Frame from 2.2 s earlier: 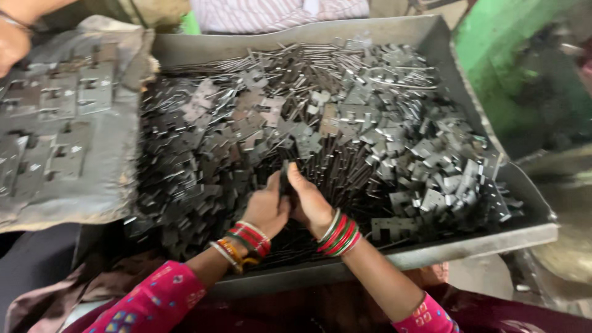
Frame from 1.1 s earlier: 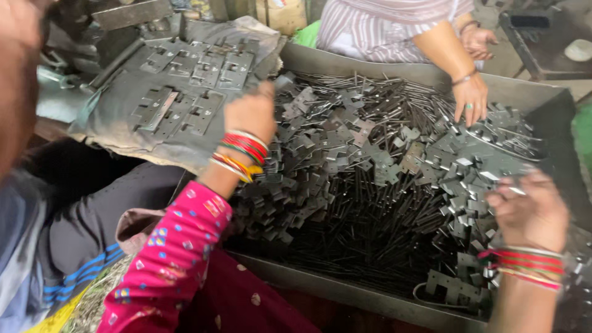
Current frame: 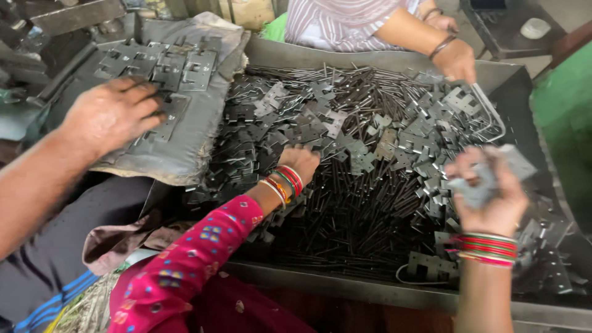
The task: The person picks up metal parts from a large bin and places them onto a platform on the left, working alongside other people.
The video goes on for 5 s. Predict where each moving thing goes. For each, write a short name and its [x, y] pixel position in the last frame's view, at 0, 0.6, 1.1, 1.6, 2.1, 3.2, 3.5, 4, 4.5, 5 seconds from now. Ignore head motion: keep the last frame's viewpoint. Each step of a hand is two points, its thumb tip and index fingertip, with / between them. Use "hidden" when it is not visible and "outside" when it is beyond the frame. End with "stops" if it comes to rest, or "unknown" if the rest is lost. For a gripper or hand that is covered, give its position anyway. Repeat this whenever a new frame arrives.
notched steel hinge leaf: hidden hidden [307, 146] [311, 155] [326, 177] [200, 91] [155, 107] [161, 119] stops
notched steel hinge leaf: [477, 187] [344, 180] [394, 173] [378, 188] [360, 181] [420, 198] [390, 202] [486, 155] [443, 186] [403, 209]
left hand: [311, 163]/[312, 158] [322, 170]/[324, 164] [296, 131]/[299, 138] [307, 158]/[316, 145] [322, 182]/[325, 170] [183, 96]/[182, 87] [127, 85]/[119, 73] [295, 168]/[290, 168] [291, 173]/[288, 170] [327, 150]/[329, 151]
right hand: [504, 162]/[487, 160] [340, 190]/[351, 188] [381, 172]/[386, 169] [375, 180]/[368, 174] [351, 185]/[350, 178] [423, 205]/[431, 196] [399, 203]/[397, 197] [501, 163]/[501, 149] [422, 187]/[418, 186] [398, 213]/[399, 209]

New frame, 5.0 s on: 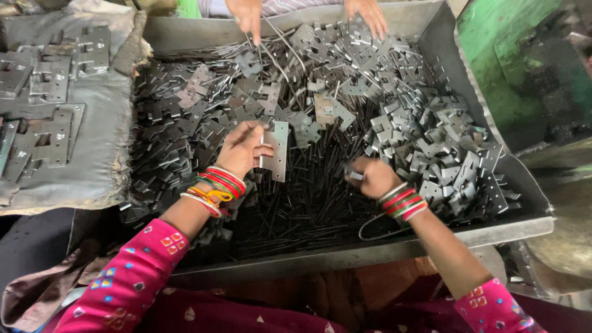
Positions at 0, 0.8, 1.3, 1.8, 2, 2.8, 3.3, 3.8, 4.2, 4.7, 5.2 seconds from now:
notched steel hinge leaf: [353, 173] [334, 179] hidden hidden hidden hidden hidden hidden hidden hidden hidden
notched steel hinge leaf: [275, 151] [309, 169] [300, 166] [240, 109] [154, 89] [86, 118] [86, 118] [86, 118] [86, 118] [86, 118] hidden
notched steel hinge leaf: hidden hidden hidden [359, 167] [357, 160] [397, 125] [355, 171] [362, 160] [378, 164] [341, 165] hidden
notched steel hinge leaf: hidden hidden hidden hidden hidden hidden hidden [268, 148] [271, 135] [291, 167] [65, 72]
left hand: [262, 132]/[265, 133] [307, 187]/[308, 170] [292, 171]/[300, 157] [238, 138]/[242, 116] [148, 116]/[142, 96] [236, 169]/[227, 162] [241, 167]/[242, 165] [247, 139]/[250, 123] [262, 153]/[269, 133] [282, 175]/[287, 163] [72, 91]/[64, 83]
right hand: [349, 179]/[350, 174] [331, 162]/[319, 166] [395, 171]/[399, 173] [368, 153]/[369, 160] [358, 148]/[359, 155] [452, 101]/[400, 110] [353, 181]/[358, 174] [351, 174]/[354, 170] [368, 143]/[359, 144] [329, 173]/[344, 163] [400, 170]/[409, 163]

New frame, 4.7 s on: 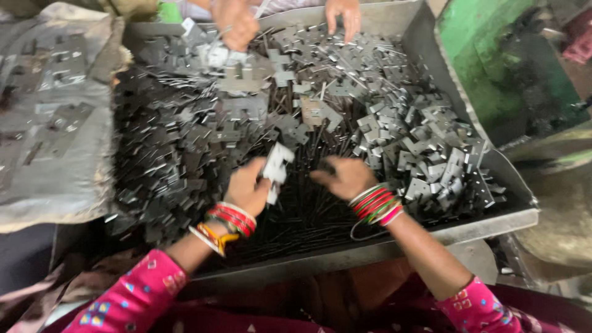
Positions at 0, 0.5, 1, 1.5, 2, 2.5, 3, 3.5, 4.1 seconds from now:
notched steel hinge leaf: [276, 171] [36, 86] [46, 112] [55, 135] [55, 135] hidden hidden hidden hidden
notched steel hinge leaf: hidden hidden hidden [410, 84] [314, 172] [314, 175] [398, 124] [285, 176] hidden
notched steel hinge leaf: hidden hidden hidden hidden hidden [250, 158] [235, 137] [276, 178] [44, 123]
left hand: [267, 180]/[272, 168] [44, 105]/[35, 97] [90, 94]/[63, 76] [214, 156]/[215, 138] [229, 153]/[226, 146] [250, 146]/[249, 144] [234, 124]/[239, 123] [280, 189]/[275, 172] [38, 142]/[29, 136]
right hand: [314, 175]/[329, 165] [386, 169]/[394, 161] [370, 158]/[380, 148] [413, 110]/[408, 103] [308, 185]/[322, 177] [315, 191]/[323, 181] [390, 118]/[383, 122] [282, 168]/[277, 165] [322, 123]/[331, 127]

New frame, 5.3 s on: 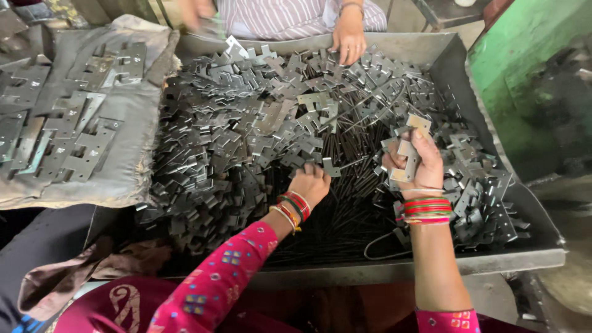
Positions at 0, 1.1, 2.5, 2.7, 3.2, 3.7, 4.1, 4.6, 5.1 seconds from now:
notched steel hinge leaf: [410, 148] [391, 154] hidden hidden hidden hidden hidden hidden hidden
notched steel hinge leaf: hidden [278, 149] [91, 106] [104, 114] hidden hidden hidden hidden hidden
notched steel hinge leaf: hidden [321, 181] [321, 181] [321, 181] [335, 176] [331, 174] [273, 168] [278, 156] [273, 150]
notched steel hinge leaf: hidden hidden hidden hidden [404, 151] [412, 148] [339, 166] [372, 166] [320, 185]
notched steel hinge leaf: hidden hidden hidden hidden [372, 183] [342, 211] [342, 211] [342, 211] [334, 212]
left hand: [321, 181]/[320, 174] [271, 160]/[277, 143] [102, 112]/[95, 107] [175, 95]/[162, 73] [327, 182]/[328, 175] [321, 174]/[318, 174] [267, 163]/[268, 148] [277, 155]/[280, 148] [267, 166]/[263, 155]
right hand: [417, 132]/[405, 138] [388, 142]/[384, 142] [404, 182]/[412, 174] [396, 180]/[407, 170] [419, 143]/[417, 141] [419, 137]/[408, 131] [349, 171]/[345, 165] [370, 159]/[357, 156] [310, 195]/[318, 178]

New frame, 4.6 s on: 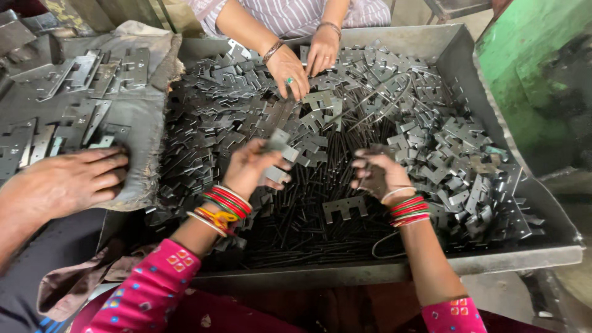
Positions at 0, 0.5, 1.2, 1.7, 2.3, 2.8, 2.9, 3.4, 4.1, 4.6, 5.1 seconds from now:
notched steel hinge leaf: [373, 162] [321, 182] hidden hidden hidden hidden hidden hidden hidden hidden hidden
notched steel hinge leaf: [344, 208] [337, 209] [328, 210] [398, 151] [314, 189] [376, 171] [354, 172] hidden hidden hidden hidden
notched steel hinge leaf: hidden hidden hidden hidden [285, 158] [254, 141] [272, 159] [206, 106] [147, 129] [104, 144] [104, 144]
notched steel hinge leaf: hidden hidden hidden hidden hidden hidden hidden hidden [408, 166] [448, 151] [330, 161]
left hand: [277, 153]/[280, 147] [268, 165]/[263, 155] [222, 139]/[213, 135] [307, 162]/[307, 155] [281, 163]/[276, 145] [250, 133]/[259, 131] [269, 149]/[277, 146] [215, 130]/[209, 119] [238, 130]/[232, 125] [319, 159]/[318, 148] [293, 130]/[290, 130]
right hand: [371, 155]/[358, 152] [312, 193]/[320, 175] [337, 213]/[335, 192] [399, 141]/[386, 138] [325, 197]/[328, 194] [370, 153]/[361, 152] [348, 163]/[335, 162] [393, 161]/[412, 153] [399, 172]/[407, 162] [476, 126]/[461, 136] [325, 169]/[339, 165]

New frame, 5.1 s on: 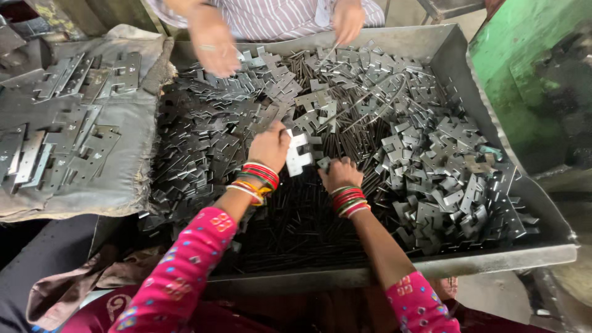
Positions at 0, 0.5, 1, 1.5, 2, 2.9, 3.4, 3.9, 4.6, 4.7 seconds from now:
notched steel hinge leaf: [325, 165] [399, 148] [302, 183] hidden hidden hidden hidden hidden hidden hidden
notched steel hinge leaf: [297, 152] [248, 156] [296, 182] [290, 186] [156, 101] [122, 129] [122, 129] [122, 129] hidden hidden
notched steel hinge leaf: hidden hidden hidden hidden [386, 141] [430, 124] [461, 107] [392, 145] [321, 173] [320, 173]
left hand: [288, 134]/[284, 134] [245, 141]/[252, 137] [300, 198]/[293, 175] [287, 190]/[294, 174] [154, 127]/[146, 115] [200, 128]/[188, 113] [197, 150]/[191, 142] [227, 164]/[224, 166] [130, 105]/[128, 104] [120, 112]/[115, 110]
right hand: [320, 172]/[334, 169] [385, 142]/[386, 144] [305, 162]/[290, 173] [413, 158]/[421, 151] [413, 134]/[411, 136] [440, 132]/[451, 121] [442, 135]/[462, 119] [375, 145]/[375, 133] [316, 179]/[327, 178] [315, 179]/[325, 177]

